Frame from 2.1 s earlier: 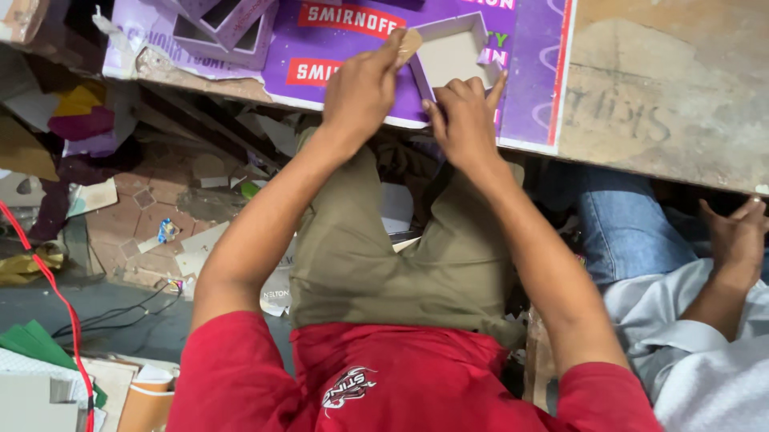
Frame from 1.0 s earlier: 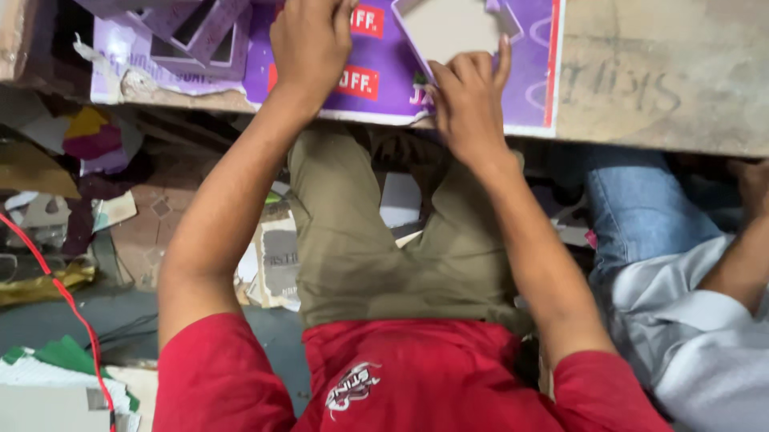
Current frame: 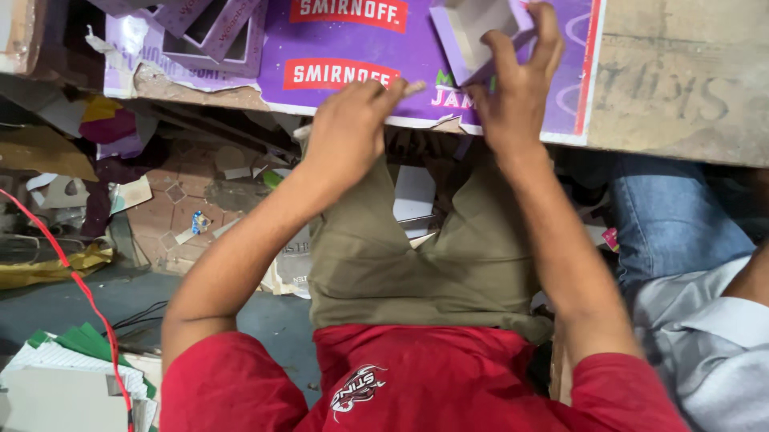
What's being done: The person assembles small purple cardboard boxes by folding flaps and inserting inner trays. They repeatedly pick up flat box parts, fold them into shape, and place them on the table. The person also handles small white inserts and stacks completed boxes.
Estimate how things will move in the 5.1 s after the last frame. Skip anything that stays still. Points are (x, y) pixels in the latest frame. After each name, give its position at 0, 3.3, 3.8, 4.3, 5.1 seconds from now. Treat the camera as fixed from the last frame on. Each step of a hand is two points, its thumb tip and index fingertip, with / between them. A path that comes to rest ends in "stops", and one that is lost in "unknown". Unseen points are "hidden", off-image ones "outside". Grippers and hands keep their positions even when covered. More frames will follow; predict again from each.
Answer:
small purple cardboard box tray: (483, 30) hidden hidden (562, 11) (438, 202)
flat wooden folding stick: (367, 108) (390, 25) (383, 29) (371, 24) (387, 19)
left hand: (378, 120)/(402, 84) (380, 47)/(386, 14) (369, 50)/(375, 24) (369, 44)/(377, 31) (380, 34)/(371, 42)

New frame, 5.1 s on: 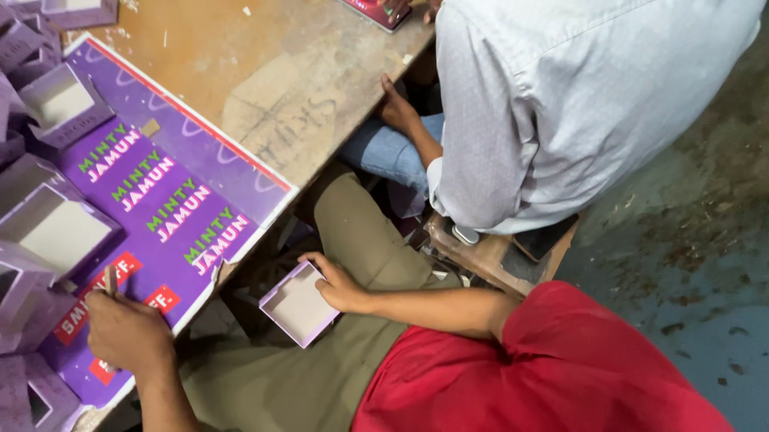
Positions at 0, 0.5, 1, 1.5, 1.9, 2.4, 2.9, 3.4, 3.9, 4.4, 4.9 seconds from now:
small purple cardboard box tray: (300, 304) (302, 303) (105, 204) (64, 182) (106, 186) (147, 188) (136, 176) (105, 166) (119, 177) (118, 178) (91, 185)
flat wooden folding stick: (111, 288) (118, 290) (108, 300) (121, 279) hidden hidden hidden hidden (107, 216) (151, 198) hidden
left hand: (120, 299)/(120, 309) (124, 300)/(127, 310) (120, 314)/(103, 303) (132, 293)/(103, 275) (156, 206)/(145, 211) (183, 185)/(172, 184) (173, 190)/(165, 187) (176, 199)/(164, 199) (122, 226)/(93, 210) (157, 211)/(146, 198) (113, 217)/(81, 198)
right hand: (322, 282)/(302, 258) (322, 281)/(305, 257) (167, 184)/(126, 149) (116, 166)/(60, 144) (141, 182)/(116, 161) (152, 201)/(136, 181) (143, 192)/(128, 170) (136, 174)/(115, 142) (140, 158)/(124, 147) (136, 166)/(126, 155) (127, 176)/(101, 153)

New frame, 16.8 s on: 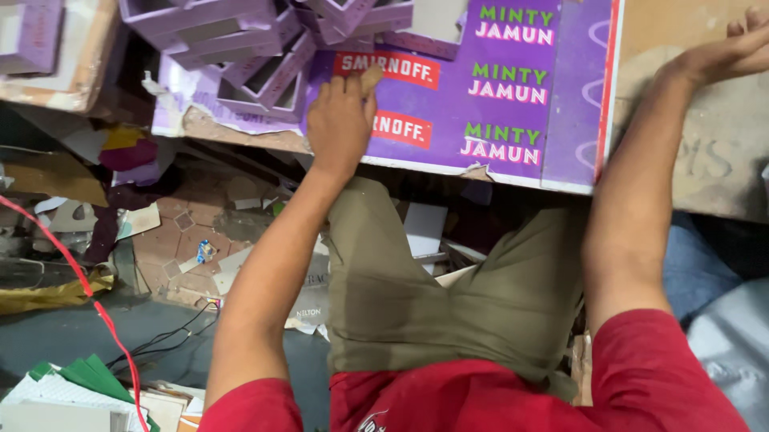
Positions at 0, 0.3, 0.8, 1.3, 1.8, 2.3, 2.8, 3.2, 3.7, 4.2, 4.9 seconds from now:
small purple cardboard box tray: (430, 24) (430, 24) (430, 24) (430, 24) (430, 24) (430, 24) (434, 33) (471, 79) (517, 104) (485, 85) (490, 85)
flat wooden folding stick: (364, 84) (367, 93) (369, 99) (380, 106) (393, 93) (443, 106) (454, 80) (469, 130) (471, 160) (428, 118) (428, 123)
left hand: (371, 93)/(357, 83) (377, 97)/(358, 87) (383, 105)/(360, 99) (396, 113)/(395, 104) (394, 98)/(385, 73) (425, 107)/(432, 49) (436, 87)/(439, 60) (457, 132)/(457, 117) (478, 174)/(479, 131) (442, 118)/(450, 95) (443, 123)/(452, 103)
right hand: outside (631, 38)/(651, 26) (407, 270)/(415, 250) (404, 247)/(408, 233) (396, 238)/(397, 230) (398, 262)/(396, 247) (400, 259)/(397, 250) (441, 231)/(447, 223) (543, 113)/(593, 74) (502, 100)/(509, 83) (509, 87)/(512, 79)

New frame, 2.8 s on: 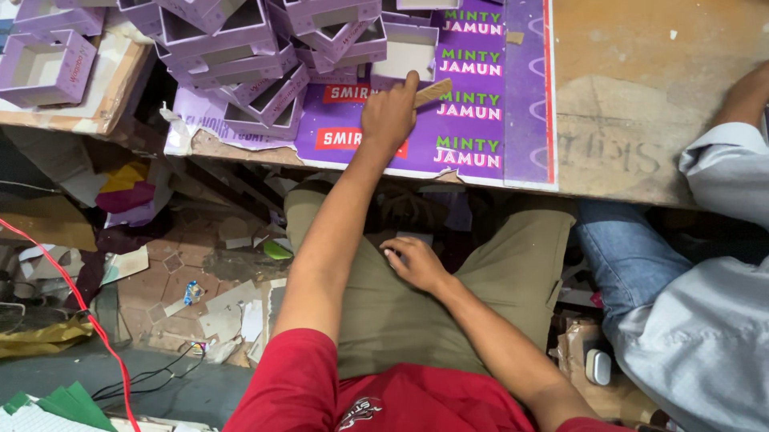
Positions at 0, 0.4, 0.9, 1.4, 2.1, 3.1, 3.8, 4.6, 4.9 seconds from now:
small purple cardboard box tray: (404, 56) (435, 87) (471, 101) (447, 92) (451, 92) (448, 93) (446, 93) (458, 41) (455, 29)
flat wooden folding stick: (423, 97) (439, 134) (442, 154) (404, 127) (404, 132) (412, 138) (401, 137) (409, 99) (400, 94)
left hand: (409, 104)/(410, 81) (429, 137)/(428, 124) (449, 165)/(446, 129) (415, 126)/(421, 107) (417, 130)/(423, 114) (436, 134)/(428, 121) (424, 120)/(410, 115) (454, 77)/(446, 75) (442, 69)/(441, 60)
right hand: (388, 253)/(384, 246) (422, 219)/(427, 211) (496, 116)/(529, 83) (463, 110)/(467, 95) (467, 98)/(470, 93) (465, 95)/(468, 92) (463, 95)/(463, 90) (471, 63)/(461, 47) (462, 55)/(461, 45)

